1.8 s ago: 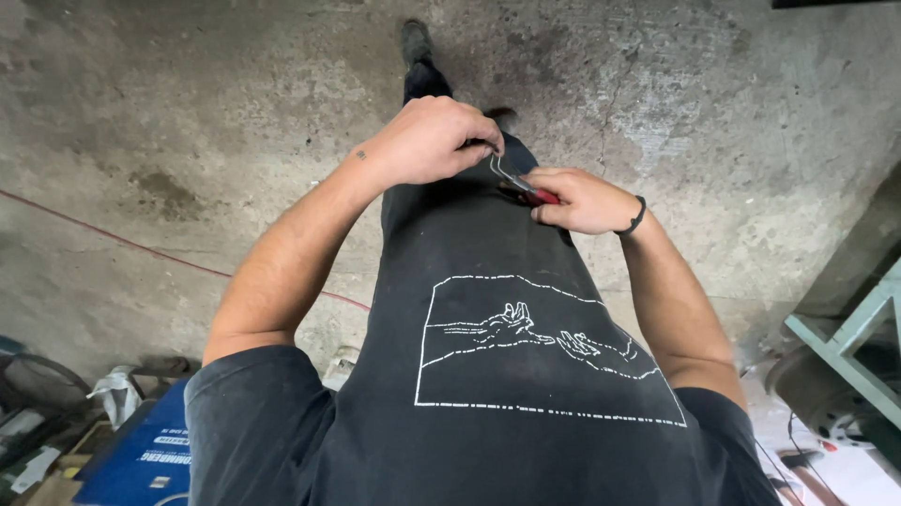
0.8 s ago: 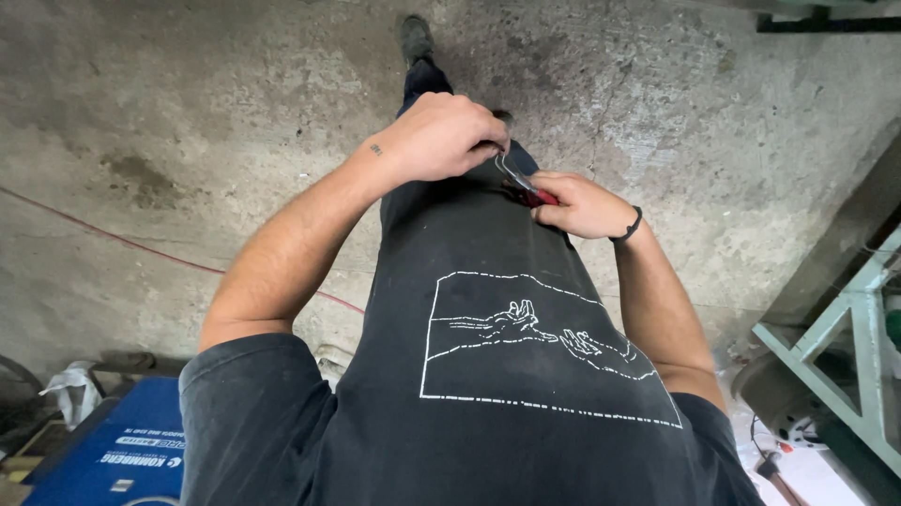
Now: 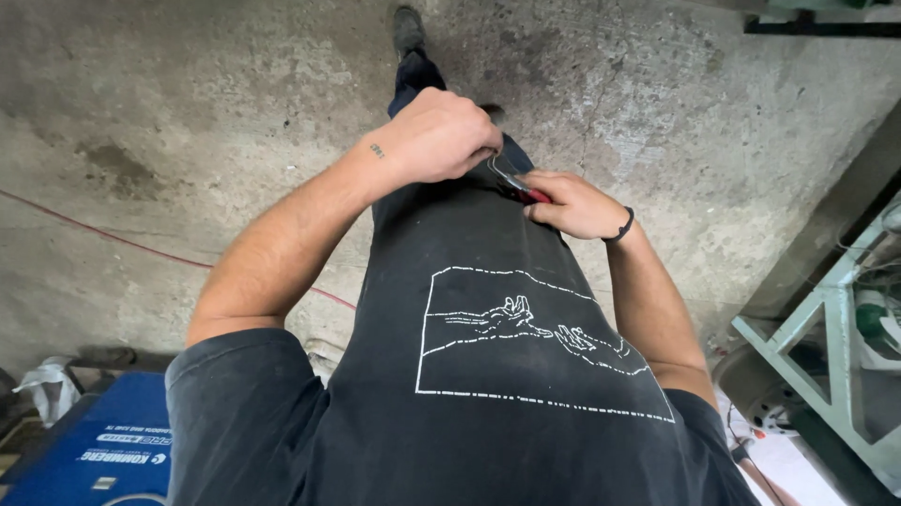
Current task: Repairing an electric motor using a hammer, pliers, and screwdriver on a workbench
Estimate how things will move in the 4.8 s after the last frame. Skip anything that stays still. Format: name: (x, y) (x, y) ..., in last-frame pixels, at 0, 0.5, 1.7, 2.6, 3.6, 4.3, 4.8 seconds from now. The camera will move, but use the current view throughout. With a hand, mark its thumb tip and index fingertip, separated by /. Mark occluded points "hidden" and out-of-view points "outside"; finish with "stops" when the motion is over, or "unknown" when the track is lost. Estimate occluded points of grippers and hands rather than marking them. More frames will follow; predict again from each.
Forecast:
red-handled snap ring pliers: (528, 194) (533, 194) (538, 184) (563, 95) (569, 7) (566, 0) outside
small metal snap ring: (494, 155) (499, 156) (499, 147) (510, 42) outside hidden hidden
left hand: (483, 147)/(475, 156) (488, 148)/(488, 155) (493, 142)/(481, 148) (506, 49)/(515, 34) outside outside outside
right hand: (527, 211)/(509, 184) (528, 211)/(518, 196) (527, 202)/(525, 192) (558, 109)/(586, 106) outside/(573, 10) outside/(578, 8) outside/(563, 19)

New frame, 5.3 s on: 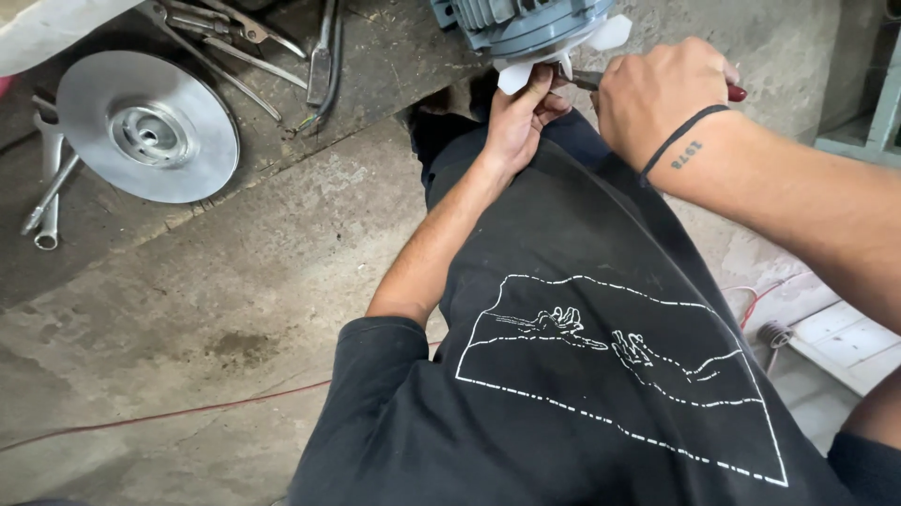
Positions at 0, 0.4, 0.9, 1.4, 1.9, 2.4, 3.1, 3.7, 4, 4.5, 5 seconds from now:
red-handled snap ring pliers: (641, 86) (638, 88) (638, 93) (697, 161) (656, 141) (677, 94) (683, 67) (634, 115) (661, 83) (644, 90) (649, 75)
small metal snap ring: hidden hidden hidden hidden (614, 80) (601, 90) hidden hidden (564, 62) (551, 53) (560, 46)
left hand: (545, 72)/(555, 67) (549, 75)/(557, 72) (549, 75)/(564, 64) (538, 81)/(555, 66) (542, 70)/(557, 59) (605, 86)/(614, 82) (624, 74)/(626, 67) (524, 84)/(532, 81) (504, 77)/(508, 64) (498, 82)/(504, 74) (515, 68)/(521, 70)
right hand: (627, 88)/(644, 85) (632, 92)/(643, 96) (622, 140)/(662, 102) (723, 198)/(698, 146) (666, 175)/(640, 123) (686, 142)/(729, 39) (749, 78)/(768, 1) (649, 153)/(722, 131) (659, 116)/(736, 101) (654, 116)/(724, 106) (658, 98)/(734, 84)

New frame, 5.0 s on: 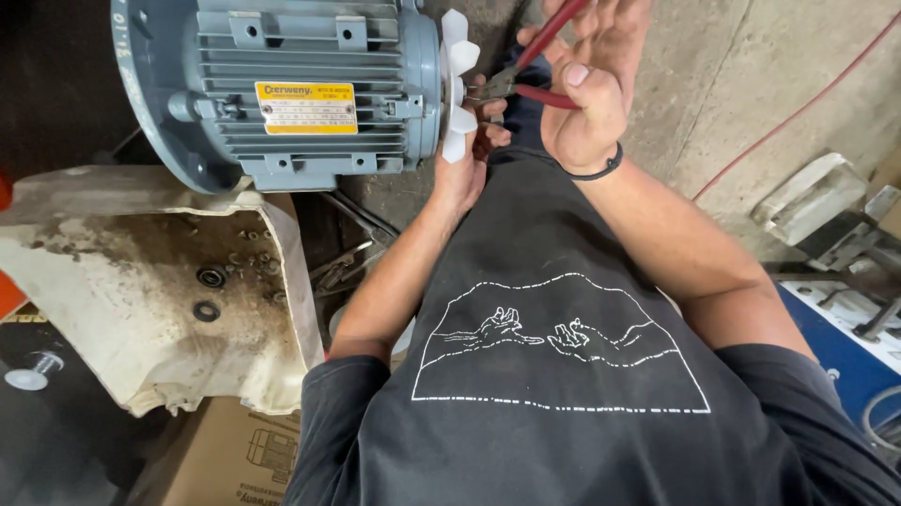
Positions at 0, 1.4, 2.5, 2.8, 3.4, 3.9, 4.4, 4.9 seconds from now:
red-handled snap ring pliers: (534, 77) (525, 74) (520, 69) (518, 68) (504, 66) (503, 70) (497, 61) outside
left hand: (469, 111)/(478, 82) (469, 122)/(481, 85) (466, 116)/(487, 98) (470, 111)/(484, 75) (471, 106)/(466, 75) (472, 108)/(472, 73) (477, 105)/(491, 94) (491, 106)/(499, 93)
right hand: (565, 68)/outside (565, 72)/outside (555, 79)/outside (551, 77)/outside (531, 79)/(566, 5) (522, 74)/(559, 14) (488, 97)/outside outside

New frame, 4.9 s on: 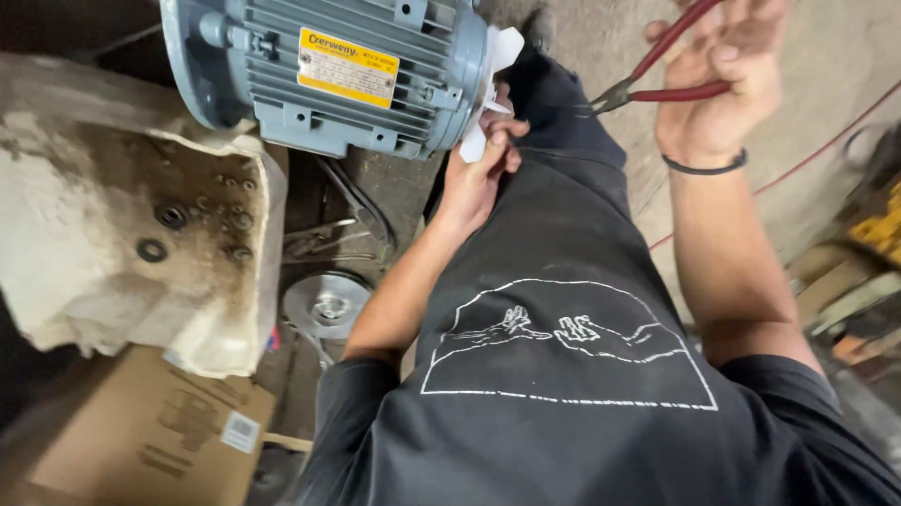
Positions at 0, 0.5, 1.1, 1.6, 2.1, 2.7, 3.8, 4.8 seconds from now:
red-handled snap ring pliers: (662, 73) outside outside stops
left hand: (502, 134)/(511, 124) (542, 100)/(529, 74) (529, 119)/(507, 100) (326, 367)/(288, 348) (169, 476)/(131, 470) (324, 153)/(306, 120) outside (551, 135)/(552, 127)
right hand: (716, 60)/outside outside outside outside outside outside unknown

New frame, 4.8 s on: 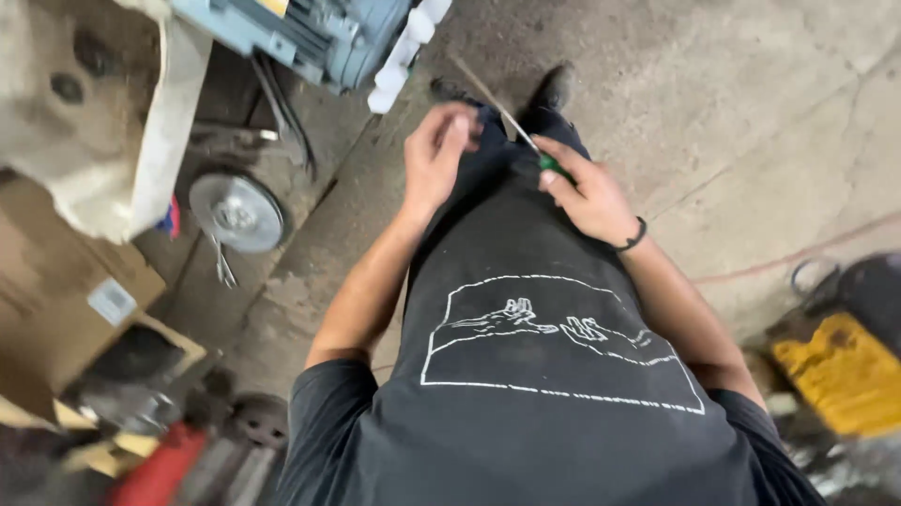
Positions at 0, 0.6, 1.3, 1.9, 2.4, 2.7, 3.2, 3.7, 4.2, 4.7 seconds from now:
green-handled screwdriver: (535, 149) (536, 122) (538, 119) (534, 121) (544, 122) (560, 101) (549, 111) (526, 95) (586, 42) outside
left hand: (462, 120)/(474, 116) (455, 59)/(442, 17) (450, 60)/(443, 21) (445, 58)/(443, 21) (439, 80)/(422, 42) (435, 126)/(413, 96) (481, 137)/(469, 93) (414, 135)/(398, 92) (397, 147)/(397, 115) (368, 118)/(380, 136)
right hand: (545, 175)/(533, 143) (554, 133)/(536, 112) (551, 137)/(537, 112) (546, 137)/(534, 113) (564, 142)/(556, 118) (580, 123)/(574, 99) (566, 122)/(561, 99) (553, 113)/(547, 90) (604, 54)/(617, 39) outside

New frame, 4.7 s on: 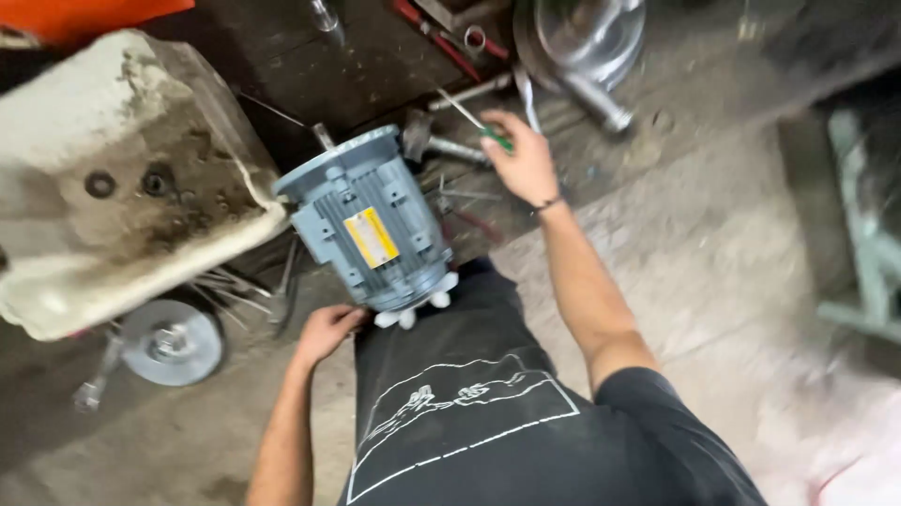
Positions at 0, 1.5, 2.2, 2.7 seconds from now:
green-handled screwdriver: (480, 126) hidden hidden (285, 83)
left hand: (361, 311)/(361, 324) outside outside outside
right hand: (485, 142)/(483, 118) (410, 182)/(452, 192) (355, 196)/(382, 176) (304, 193)/(338, 159)

